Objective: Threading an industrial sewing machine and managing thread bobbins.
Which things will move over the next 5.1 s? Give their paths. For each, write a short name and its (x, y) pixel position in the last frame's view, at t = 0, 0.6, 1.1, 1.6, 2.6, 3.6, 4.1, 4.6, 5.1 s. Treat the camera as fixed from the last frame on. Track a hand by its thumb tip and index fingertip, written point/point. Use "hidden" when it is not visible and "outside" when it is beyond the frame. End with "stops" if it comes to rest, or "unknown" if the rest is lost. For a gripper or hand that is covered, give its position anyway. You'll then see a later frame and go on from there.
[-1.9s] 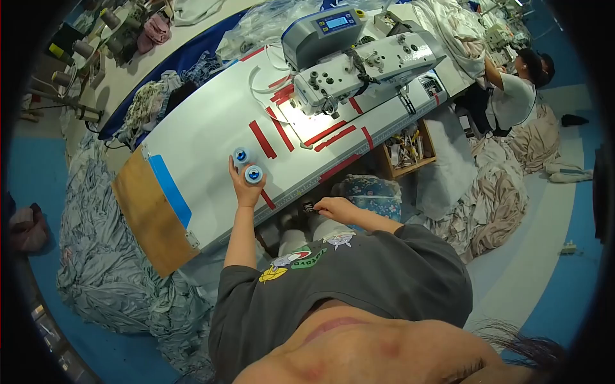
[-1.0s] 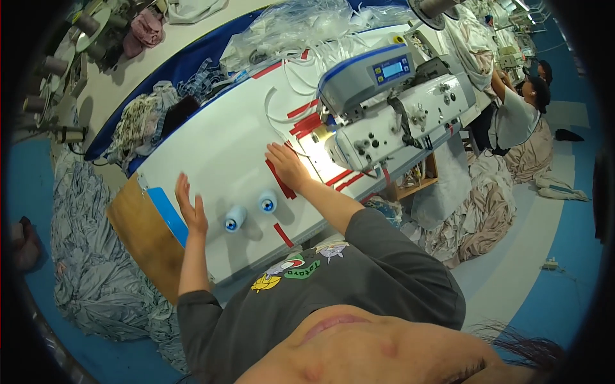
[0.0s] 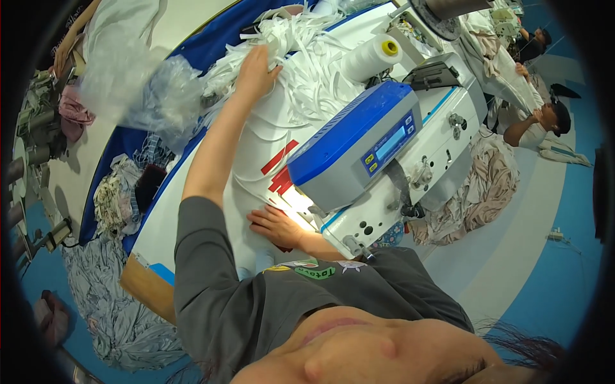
bundle of white fabric strips: (288, 60) (279, 52) (306, 69) stops
taupe thread cone: (456, 6) (456, 6) (456, 6) (456, 6) (424, 85) (481, 43) (457, 40) (430, 40) (400, 42)
grey thread cone: hidden hidden hidden (554, 74) hidden hidden hidden hidden outside
left hand: (280, 68)/(269, 45) (255, 50)/(253, 46) (287, 135)/(297, 106) (206, 218)/(204, 195) (485, 26)/(476, 42) outside outside outside unknown
right hand: (265, 232)/(253, 225) (263, 234)/(251, 228) (262, 225)/(254, 219) (437, 229)/(422, 229) (429, 90)/(405, 78) (483, 24)/(477, 19) (365, 33)/(359, 18) (374, 37)/(366, 15) outside

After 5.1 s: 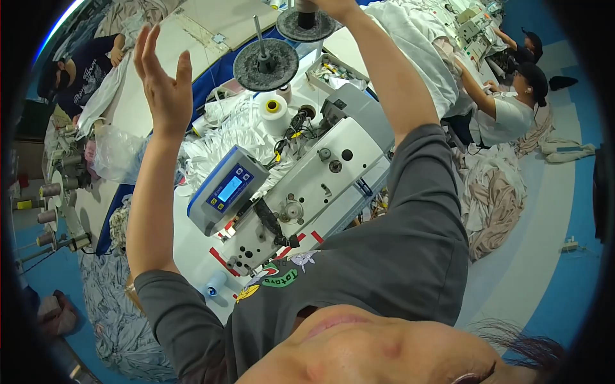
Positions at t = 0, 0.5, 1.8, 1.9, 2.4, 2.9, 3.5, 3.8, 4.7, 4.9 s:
light blue thread cone: (215, 284) (215, 284) (215, 284) (215, 284) (215, 284) (215, 284) (207, 280) (141, 254) (232, 94) (267, 58)
grey thread cone: (307, 8) (312, 42) (360, 44) (340, 61) (318, 63) (303, 65) (287, 89) (287, 89) hidden hidden
left hand: (188, 49)/(162, 24) (279, 8)/outside outside outside (252, 28)/(256, 9) (156, 287)/(138, 279) (213, 278)/(197, 275) (146, 255)/(125, 251) (279, 15)/outside (272, 33)/outside
right hand: outside (293, 42)/(296, 29) (348, 37)/(357, 29) (325, 59)/(334, 53) (303, 66)/(300, 57) (312, 66)/(303, 48) (387, 42)/(380, 37) (315, 24)/(298, 6) (346, 77)/(330, 69) (341, 74)/(324, 69)

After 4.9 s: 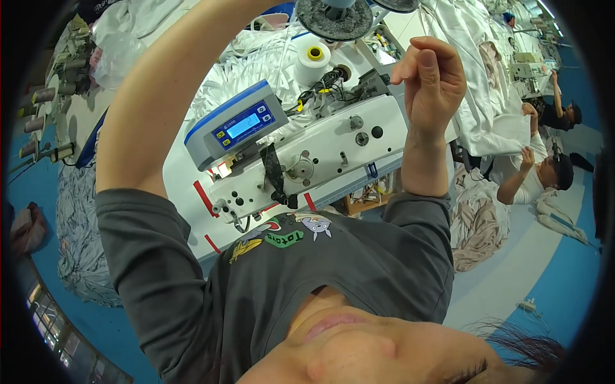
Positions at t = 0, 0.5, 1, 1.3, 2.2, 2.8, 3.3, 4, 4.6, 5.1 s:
light blue thread cone: (338, 3) (342, 11) (349, 13) outside outside outside (333, 0) (339, 5) (337, 6) (342, 10)
left hand: outside outside (328, 21)/(330, 2) (322, 27)/(318, 20) (229, 6)/outside outside (323, 24)/(307, 2) (352, 6)/outside (319, 8)/outside (312, 12)/(312, 4)
right hand: (427, 56)/(410, 41) (432, 51)/(413, 38) (424, 55)/(408, 40) (416, 55)/(401, 43) (396, 64)/(383, 55) (402, 69)/(386, 60) (418, 73)/(402, 64) (422, 74)/(407, 65) (422, 75)/(406, 64) (417, 74)/(403, 65)

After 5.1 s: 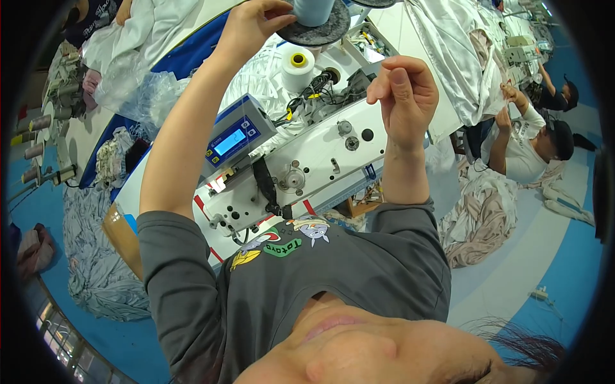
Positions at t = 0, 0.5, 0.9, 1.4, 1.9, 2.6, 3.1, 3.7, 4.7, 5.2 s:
light blue thread cone: (313, 10) (313, 10) (313, 10) (313, 10) (313, 10) (337, 6) (334, 5) (341, 9) (338, 7) (344, 5)
left hand: (289, 18)/(288, 9) (294, 13)/(295, 19) (296, 11)/(295, 19) (297, 14)/(297, 19) (275, 8)/(278, 9) (318, 29)/outside (329, 25)/outside (306, 26)/(300, 9) (323, 23)/(313, 21) (358, 16)/outside
right hand: (398, 71)/(383, 63) (399, 70)/(382, 62) (394, 69)/(378, 61) (402, 73)/(385, 64) (399, 74)/(382, 65) (395, 68)/(380, 60) (386, 62)/(372, 55) (388, 55)/(375, 48) (362, 20)/(364, 8) (380, 33)/(378, 30)

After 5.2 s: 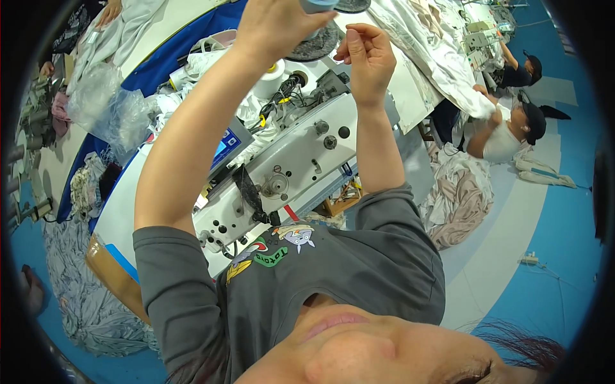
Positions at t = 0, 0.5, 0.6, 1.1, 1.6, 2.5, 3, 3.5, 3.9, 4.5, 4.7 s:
light blue thread cone: (318, 7) (297, 18) (300, 19) (276, 6) stops
left hand: (331, 18)/outside (304, 11)/outside (299, 12)/outside (280, 32)/(295, 23) (284, 27)/(310, 23) (267, 21)/(274, 16) (267, 13)/(286, 7) (271, 15)/(277, 9) (261, 30)/(258, 28) (261, 71)/(264, 76) (244, 68)/(246, 68)
right hand: (352, 32)/(350, 29) (354, 43)/(351, 40) (356, 42)/(353, 41) (339, 40)/(337, 37) (341, 41)/(338, 38) (333, 44)/(331, 39) (336, 44)/(334, 39) (340, 45)/(339, 41) (328, 43)/(320, 44) (280, 36)/(271, 39) (273, 38)/(265, 39)

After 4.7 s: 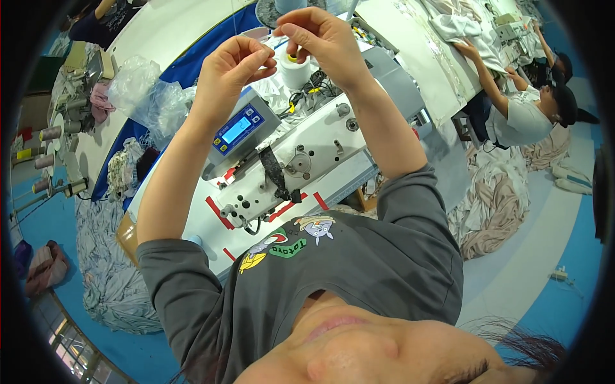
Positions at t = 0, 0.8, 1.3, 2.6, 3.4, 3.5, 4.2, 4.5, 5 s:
left hand: (263, 51)/(267, 52) (187, 46)/(173, 36) (232, 34)/(239, 31) (256, 34)/(262, 33) (259, 38)/(262, 36) (259, 40)/(259, 38) (257, 38)/(254, 38) (258, 38)/(255, 38) (249, 36)/(247, 31)
right hand: (287, 26)/(282, 27) (253, 36)/(251, 32) (247, 35)/(249, 30) (268, 13)/outside (273, 44)/(274, 36) (276, 40)/(274, 39) (270, 34)/(265, 41) (267, 35)/(263, 40) (277, 44)/(278, 45)

